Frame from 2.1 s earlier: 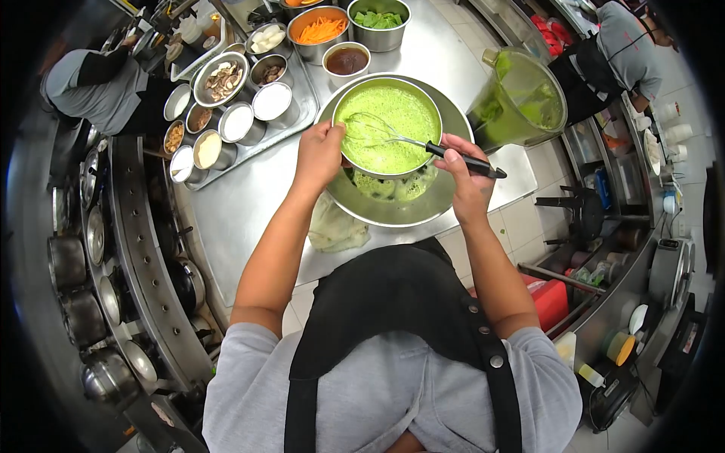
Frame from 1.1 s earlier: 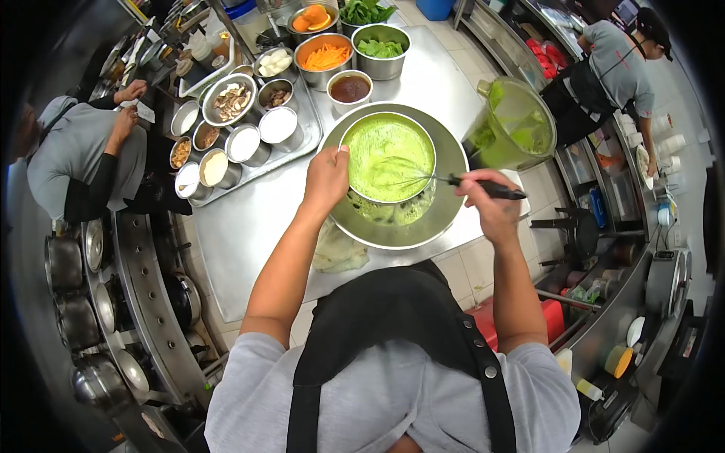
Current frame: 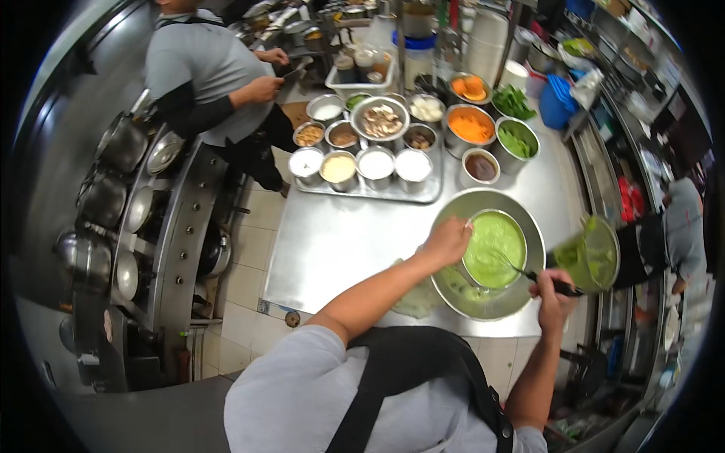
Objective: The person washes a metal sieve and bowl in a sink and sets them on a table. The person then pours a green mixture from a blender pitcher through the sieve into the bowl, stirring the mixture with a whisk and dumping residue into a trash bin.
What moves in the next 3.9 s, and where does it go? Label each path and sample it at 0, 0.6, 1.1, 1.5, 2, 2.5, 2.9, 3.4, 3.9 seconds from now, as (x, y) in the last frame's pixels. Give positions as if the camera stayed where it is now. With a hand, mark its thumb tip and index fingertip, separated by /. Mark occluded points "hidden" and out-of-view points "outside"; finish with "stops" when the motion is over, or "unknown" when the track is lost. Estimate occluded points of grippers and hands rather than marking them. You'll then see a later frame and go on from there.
black-handled wire whisk: (527, 274) (538, 276) (531, 268) (543, 270) (531, 269) (527, 260) (536, 267) (529, 266) (528, 259)
left hand: (470, 225)/(464, 232) (475, 224)/(470, 232) (477, 217)/(472, 223) (473, 213)/(467, 221) (472, 217)/(467, 223) (474, 215)/(470, 220) (470, 214)/(467, 217) (469, 216)/(463, 223) (476, 216)/(472, 221)
right hand: (548, 269)/(546, 273) (557, 273)/(552, 276) (546, 266)/(541, 269) (555, 265)/(551, 267) (548, 265)/(544, 268) (539, 256)/(537, 261) (547, 262)/(545, 268) (548, 261)/(544, 268) (540, 256)/(537, 263)

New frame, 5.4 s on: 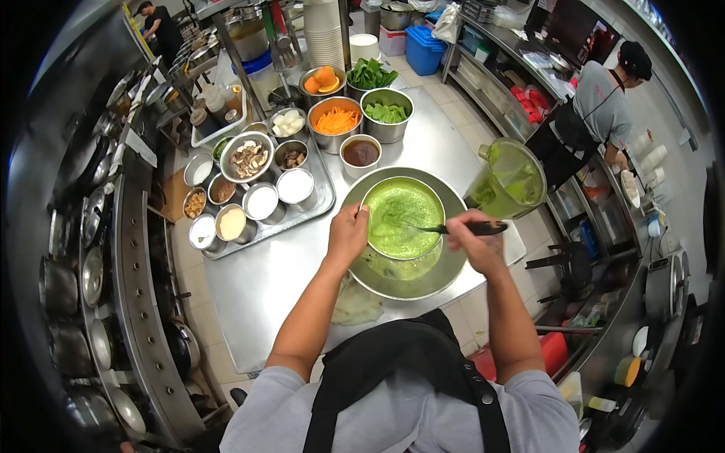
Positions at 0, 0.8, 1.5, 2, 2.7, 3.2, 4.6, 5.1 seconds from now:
black-handled wire whisk: (439, 229) (441, 220) (452, 234) (447, 219) (442, 216) (457, 221) (447, 238) (432, 225)
right hand: (455, 217)/(455, 226) (452, 218)/(453, 220) (465, 224)/(467, 234) (461, 216)/(460, 219) (455, 212)/(456, 218) (467, 210)/(469, 216) (460, 229)/(461, 234) (442, 225)/(443, 229)

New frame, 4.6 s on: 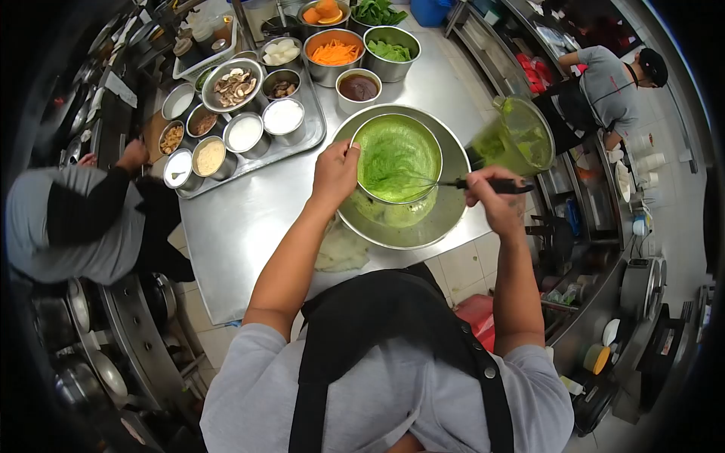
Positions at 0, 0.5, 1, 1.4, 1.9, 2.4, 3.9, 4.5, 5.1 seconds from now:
black-handled wire whisk: (453, 183) (440, 167) (456, 159) (439, 171) (448, 161) (453, 177) (454, 172) (457, 166) (451, 178)
right hand: (469, 175)/(469, 181) (451, 169)/(451, 173) (467, 157)/(465, 162) (454, 168)/(452, 173) (463, 156)/(461, 163) (466, 170)/(466, 177) (466, 163)/(466, 169) (471, 158)/(469, 163) (464, 169)/(462, 175)

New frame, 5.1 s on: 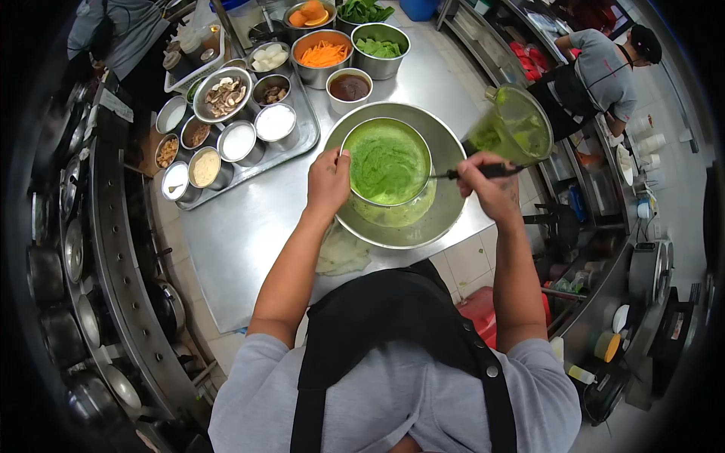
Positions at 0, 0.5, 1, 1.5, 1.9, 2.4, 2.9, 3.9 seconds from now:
black-handled wire whisk: (447, 174) (429, 159) (455, 150) (439, 178) (452, 157) (440, 178) (430, 155) (436, 182)
right hand: (460, 164)/(459, 171) (441, 158)/(441, 162) (467, 145)/(465, 152) (456, 168)/(455, 175) (462, 153)/(462, 160) (457, 171)/(457, 176) (440, 156)/(438, 159) (450, 175)/(450, 180)

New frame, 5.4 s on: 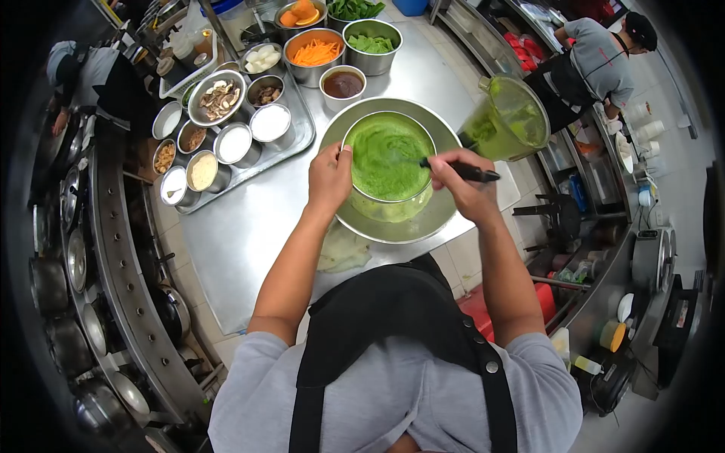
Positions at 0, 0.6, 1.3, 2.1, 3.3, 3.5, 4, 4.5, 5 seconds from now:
black-handled wire whisk: (425, 163) (424, 170) (451, 170) (428, 174) (429, 186) (439, 172) (451, 175) (460, 170) (443, 174)
left hand: (346, 147)/(348, 146) (343, 145)/(345, 146) (339, 144)/(342, 150) (345, 149)/(348, 156) (339, 145)/(340, 147) (345, 152)/(345, 154) (366, 167)/(361, 167) (373, 173)/(378, 176) (348, 149)/(350, 153)
right hand: (436, 164)/(435, 167) (436, 171)/(434, 173) (464, 165)/(462, 171) (444, 172)/(442, 176) (458, 221)/(444, 212) (462, 201)/(458, 197) (477, 192)/(471, 180) (483, 186)/(476, 172) (461, 200)/(460, 181)

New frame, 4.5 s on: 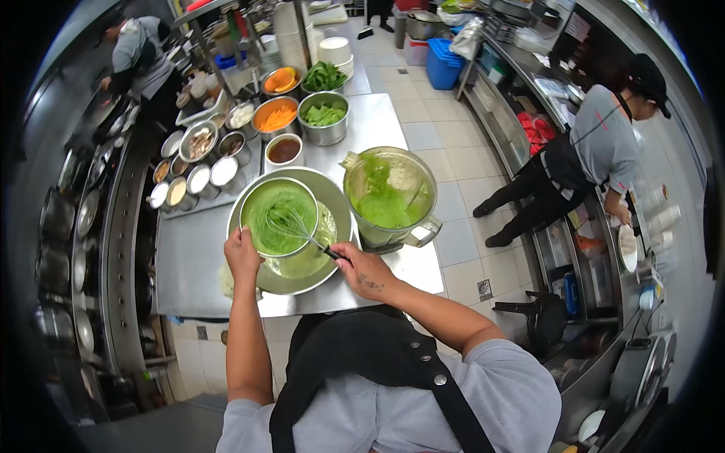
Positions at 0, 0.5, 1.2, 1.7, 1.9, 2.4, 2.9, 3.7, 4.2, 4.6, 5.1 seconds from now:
round metal sieve: (279, 217) (276, 208) (268, 224) (261, 230) (259, 228) (244, 212) (274, 203) (281, 216) (292, 146) (290, 132) (287, 150)
black-handled wire whisk: (314, 241) (294, 240) (265, 267) (254, 287) (240, 284) (234, 267) (230, 256) (249, 227) (257, 149) (253, 132) (246, 149)
trash bin with plastic liner: hidden hidden hidden hidden (295, 439) (295, 439) (295, 439) (295, 439) (295, 439) (299, 443) (296, 420)
left hand: (245, 227)/(255, 231) (241, 204)/(248, 208) (242, 206)/(250, 209) (240, 208)/(242, 205) (239, 202)/(241, 199) (225, 184)/(230, 179) (246, 186)/(254, 188) (254, 204)/(256, 213) (253, 157)/(260, 155) (250, 137)/(254, 142) (247, 151)/(253, 154)
right hand: (339, 262)/(335, 247) (303, 268)/(310, 251) (263, 292)/(273, 286) (251, 320)/(262, 312) (240, 313)/(253, 306) (231, 296)/(246, 291) (220, 271)/(233, 265) (227, 327)/(245, 326) (283, 441)/(285, 438) (287, 438)/(292, 436) (295, 386)/(299, 384)

